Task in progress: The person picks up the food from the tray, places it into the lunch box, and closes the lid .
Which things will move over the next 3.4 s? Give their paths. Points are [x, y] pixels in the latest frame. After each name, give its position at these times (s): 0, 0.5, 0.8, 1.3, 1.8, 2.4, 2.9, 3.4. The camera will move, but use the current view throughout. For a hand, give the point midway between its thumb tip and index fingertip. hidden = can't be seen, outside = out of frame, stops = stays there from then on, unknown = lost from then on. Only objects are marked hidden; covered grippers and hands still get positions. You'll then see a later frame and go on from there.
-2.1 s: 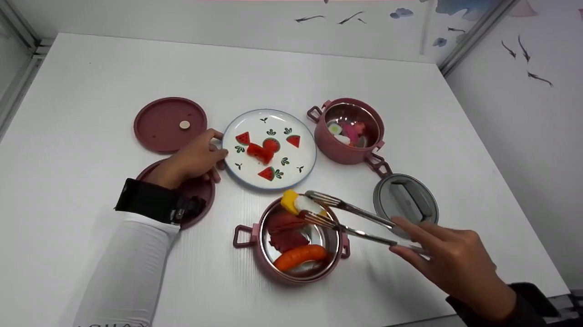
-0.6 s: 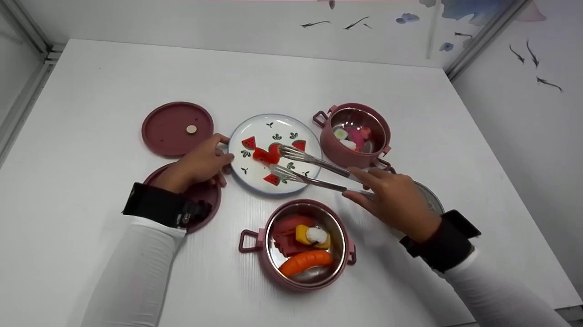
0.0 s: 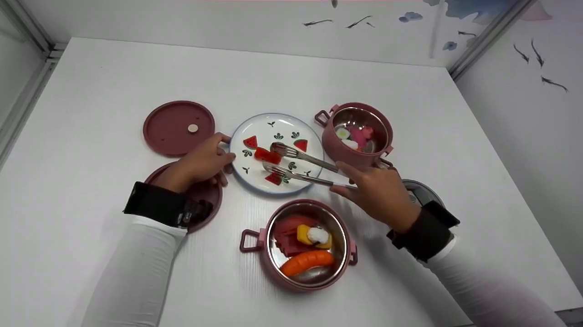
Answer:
metal tongs: [326, 172] [324, 175] [323, 177] [349, 199] [371, 246] [373, 249] [418, 161] [429, 141]
red toy meat piece: [267, 156] [265, 158] [261, 158] [282, 175] [296, 233] [291, 252] stops
right hand: [335, 183] [335, 186] [335, 186] [371, 208] [400, 251] [398, 252] [442, 180] [441, 148]

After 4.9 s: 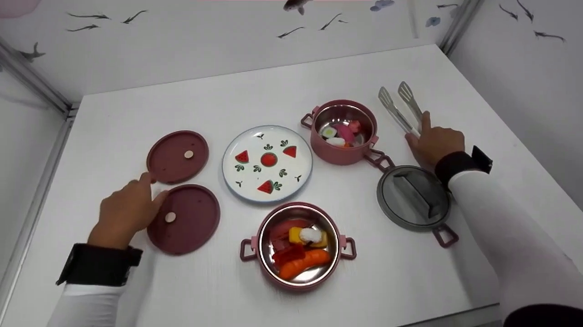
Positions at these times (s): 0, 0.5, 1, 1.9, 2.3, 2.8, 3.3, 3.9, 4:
metal tongs: [410, 118] [409, 121] [416, 137] stops
maroon inner lid with cream valve: [183, 219] [190, 216] [281, 237] [295, 245] stops
left hand: [172, 188] [173, 199] [258, 203] [276, 214] [295, 220] [298, 220] unknown
right hand: [419, 126] [419, 124] [340, 166] [296, 217] stops

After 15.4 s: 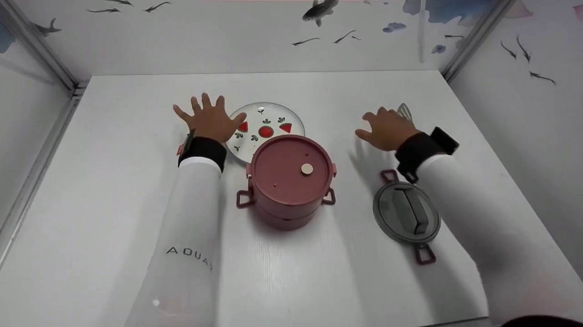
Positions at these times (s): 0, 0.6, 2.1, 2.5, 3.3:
grey outer lid with handle and clasps: [406, 213] [410, 216] [275, 172] [272, 173] [288, 169]
left hand: [238, 106] [231, 121] [220, 136] [245, 121] [291, 132]
right hand: [365, 130] [413, 203] [275, 153] [275, 156] [312, 136]

